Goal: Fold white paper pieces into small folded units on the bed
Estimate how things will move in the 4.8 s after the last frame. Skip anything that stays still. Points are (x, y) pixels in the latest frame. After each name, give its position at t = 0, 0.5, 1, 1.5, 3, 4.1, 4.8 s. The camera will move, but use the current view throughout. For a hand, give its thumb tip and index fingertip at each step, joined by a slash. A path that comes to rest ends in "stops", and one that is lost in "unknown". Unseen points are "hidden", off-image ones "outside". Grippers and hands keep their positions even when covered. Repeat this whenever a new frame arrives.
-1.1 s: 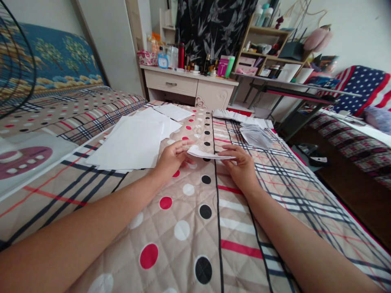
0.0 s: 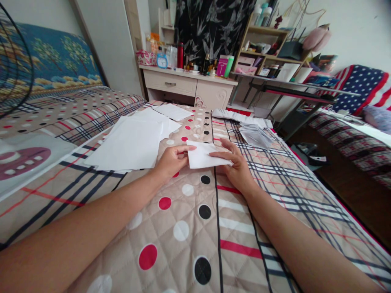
small white paper sheet: (206, 155) (207, 150) (208, 146) (209, 149) (206, 160) (208, 160) (210, 161)
left hand: (198, 159)/(197, 148) (201, 160)/(199, 166) (199, 156)/(200, 159) (199, 155)/(199, 158) (195, 154)/(192, 156) stops
right hand: (216, 160)/(210, 155) (213, 159)/(211, 159) (215, 156)/(213, 153) (214, 159)/(214, 161) (216, 156)/(225, 162) (221, 153)/(228, 161) (224, 153)/(230, 159)

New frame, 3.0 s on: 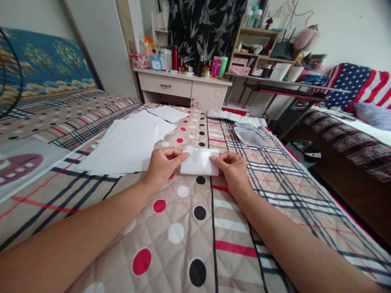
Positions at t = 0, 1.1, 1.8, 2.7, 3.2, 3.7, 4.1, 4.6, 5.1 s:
small white paper sheet: (200, 161) (203, 161) (204, 162) (205, 164) (205, 164) (204, 164) (203, 165) (202, 166) (198, 171)
left hand: (189, 155)/(186, 157) (189, 155)/(185, 158) (190, 157)/(186, 160) (191, 159)/(186, 162) (191, 159)/(186, 162) (191, 157)/(185, 160) (191, 157)/(184, 161) (190, 158)/(185, 152) (187, 163)/(194, 163)
right hand: (210, 157)/(219, 162) (215, 154)/(222, 161) (217, 153)/(224, 159) (217, 153)/(223, 146) (217, 153)/(221, 156) (218, 153)/(221, 158) (217, 154)/(220, 159) (214, 155)/(219, 162) (209, 165)/(212, 168)

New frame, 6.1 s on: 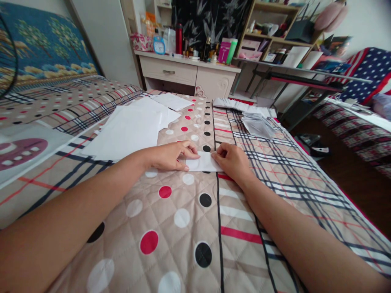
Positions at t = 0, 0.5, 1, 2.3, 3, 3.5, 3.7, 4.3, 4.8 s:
left hand: (187, 170)/(201, 160) (196, 170)/(200, 163) (196, 168)/(200, 163) (177, 184)/(181, 182) (196, 172)/(194, 166) stops
right hand: (215, 155)/(217, 157) (209, 153)/(210, 143) (185, 204)/(200, 162) (201, 196)/(212, 162) (206, 185)/(210, 161) (204, 172)/(205, 148) (209, 171)/(205, 148) (224, 173)/(207, 153) (206, 173)/(203, 153)

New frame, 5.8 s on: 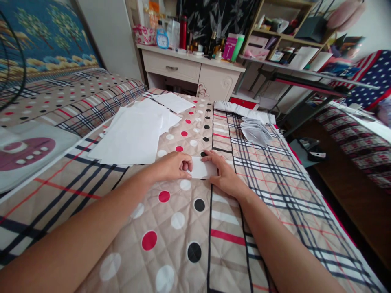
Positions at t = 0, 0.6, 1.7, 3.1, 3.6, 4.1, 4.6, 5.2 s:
small white paper sheet: (203, 168) (201, 169) (199, 148) (224, 143) (211, 150) (184, 135) (203, 174) (196, 186)
left hand: (190, 177)/(190, 172) (186, 178)/(187, 173) (202, 158)/(197, 158) (182, 149)/(182, 151) (210, 160)/(202, 170) (188, 147)/(183, 154) (198, 182)/(195, 180) (198, 169)/(187, 174)
right hand: (213, 178)/(202, 162) (208, 168)/(205, 153) (203, 159)/(205, 166) (225, 154)/(230, 166) (204, 163)/(207, 173) (235, 149)/(236, 163) (211, 158)/(211, 151) (201, 168)/(205, 172)

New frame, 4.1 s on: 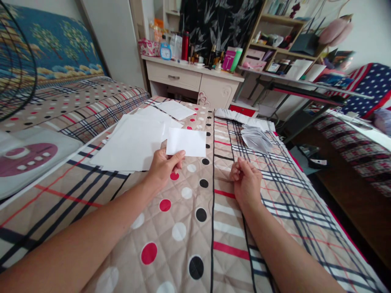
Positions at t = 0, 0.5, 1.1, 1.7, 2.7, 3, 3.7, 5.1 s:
small white paper sheet: (186, 142) (204, 182) (197, 194) (226, 169) (201, 164) (200, 164) (207, 166) (197, 173)
left hand: (190, 154)/(184, 161) (200, 190)/(197, 188) (200, 177)/(189, 182) (185, 161)/(186, 169) (195, 158)/(191, 153) (194, 157)/(190, 152) (200, 168)/(195, 153) (203, 199)/(203, 199)
right hand: (236, 157)/(237, 170) (213, 165)/(212, 158) (203, 176)/(207, 179) (238, 163)/(240, 167) (220, 162)/(218, 169) (216, 166)/(216, 165) (218, 164)/(219, 161) (216, 171)/(219, 159)

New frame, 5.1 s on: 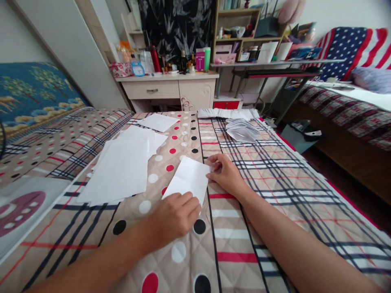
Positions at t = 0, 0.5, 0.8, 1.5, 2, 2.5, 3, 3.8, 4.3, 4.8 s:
left hand: (198, 209)/(199, 209) (197, 209)/(201, 209) (197, 210)/(201, 209) (195, 207)/(200, 206) (193, 200)/(196, 200) (193, 188)/(186, 197) (187, 187)/(178, 199) (187, 187)/(181, 194) stops
right hand: (209, 174)/(208, 161) (209, 181)/(207, 176) (202, 183)/(208, 180) (209, 185)/(210, 181) stops

